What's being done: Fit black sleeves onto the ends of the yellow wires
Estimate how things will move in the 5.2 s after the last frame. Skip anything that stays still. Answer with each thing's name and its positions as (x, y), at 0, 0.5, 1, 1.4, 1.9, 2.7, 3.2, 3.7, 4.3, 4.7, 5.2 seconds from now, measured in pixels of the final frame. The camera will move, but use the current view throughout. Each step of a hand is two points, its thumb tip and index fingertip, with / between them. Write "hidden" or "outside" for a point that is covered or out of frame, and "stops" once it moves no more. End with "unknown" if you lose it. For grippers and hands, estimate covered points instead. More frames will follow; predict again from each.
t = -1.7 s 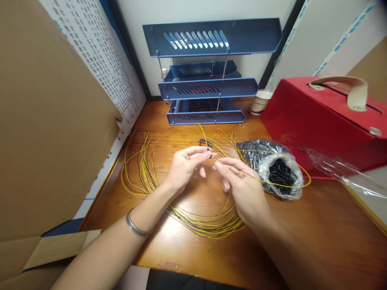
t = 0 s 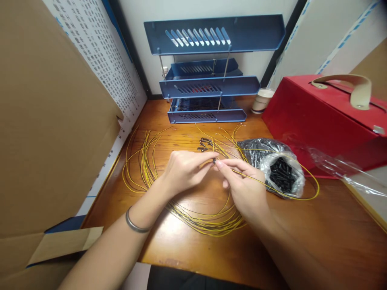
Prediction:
yellow and black wire pair: (287, 196) (286, 203) (290, 210) (291, 217) (288, 222) (290, 224) (288, 231) (293, 232) (285, 235) stops
small black sleeve: (214, 160) (209, 153) (214, 158) (207, 153) (211, 157) (209, 155) (215, 160) (212, 158) (215, 161) (211, 157) (215, 159)
left hand: (212, 164)/(218, 157) (207, 160)/(211, 156) (211, 164)/(214, 160) (206, 157)/(208, 153) (210, 161)/(210, 157) (207, 158)/(208, 156) (212, 163)/(212, 161) (211, 161)/(211, 158) (212, 164)/(214, 161) (209, 160)/(210, 157) (212, 163)/(213, 160)
right hand: (216, 161)/(217, 165) (213, 164)/(214, 171) (215, 164)/(213, 164) (216, 172)/(213, 175) (209, 172)/(212, 162) (213, 169)/(210, 170) (216, 166)/(213, 166) (214, 167)/(212, 171) (215, 167)/(212, 168) (211, 172)/(209, 173) (215, 167)/(213, 166)

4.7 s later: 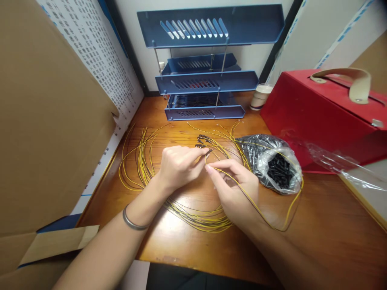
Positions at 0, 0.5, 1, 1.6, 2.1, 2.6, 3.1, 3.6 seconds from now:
yellow and black wire pair: (282, 230) (281, 230) (281, 230) (280, 229) (278, 229) (279, 226) (304, 228) (315, 223)
left hand: (206, 156)/(207, 154) (209, 159)/(210, 156) (209, 160)/(211, 157) (208, 159)/(211, 156) (208, 159)/(210, 155) (205, 154)/(205, 153) (254, 157)/(252, 156) (271, 166)/(286, 165)
right hand: (208, 169)/(206, 170) (212, 163)/(210, 162) (210, 165)/(208, 166) (209, 166)/(206, 168) (207, 167)/(204, 170) (199, 175)/(198, 180) (211, 163)/(211, 169) (220, 170)/(225, 178)

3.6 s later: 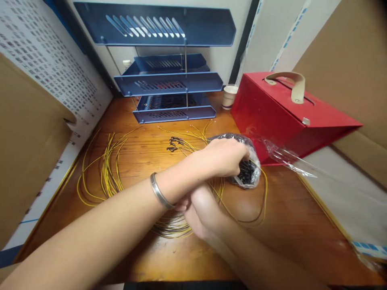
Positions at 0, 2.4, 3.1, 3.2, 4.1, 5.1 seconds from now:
yellow and black wire pair: (259, 219) (249, 195) (249, 203) (250, 202) stops
left hand: (234, 166)/(246, 164) (161, 146)/(155, 157) (161, 143)/(162, 164) (158, 141)/(165, 162) (166, 154)/(168, 161) (163, 147)/(158, 168)

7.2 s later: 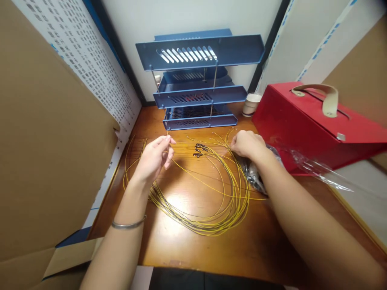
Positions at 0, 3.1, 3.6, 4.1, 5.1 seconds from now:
yellow and black wire pair: (242, 197) (190, 223) hidden hidden hidden
left hand: (173, 137)/(173, 145) (157, 141)/(157, 142) (194, 132)/(197, 132) (207, 137)/(205, 138) (200, 153)/(203, 149)

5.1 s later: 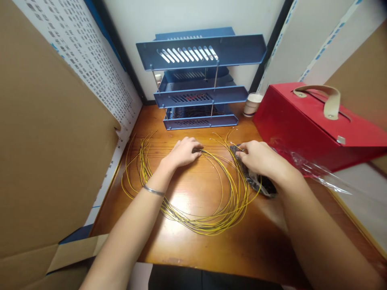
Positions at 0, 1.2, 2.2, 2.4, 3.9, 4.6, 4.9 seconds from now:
bundle of yellow and black wires: (202, 226) (201, 223) (198, 220) stops
left hand: (200, 153)/(203, 148) (181, 151)/(180, 145) (183, 140)/(185, 135) (184, 139)/(186, 133) (188, 142)/(193, 139) (196, 147)/(196, 143) (197, 147)/(196, 143)
right hand: (239, 153)/(237, 157) (210, 158)/(208, 158) (198, 143)/(196, 145) (197, 143)/(195, 143) (201, 140)/(203, 144) stops

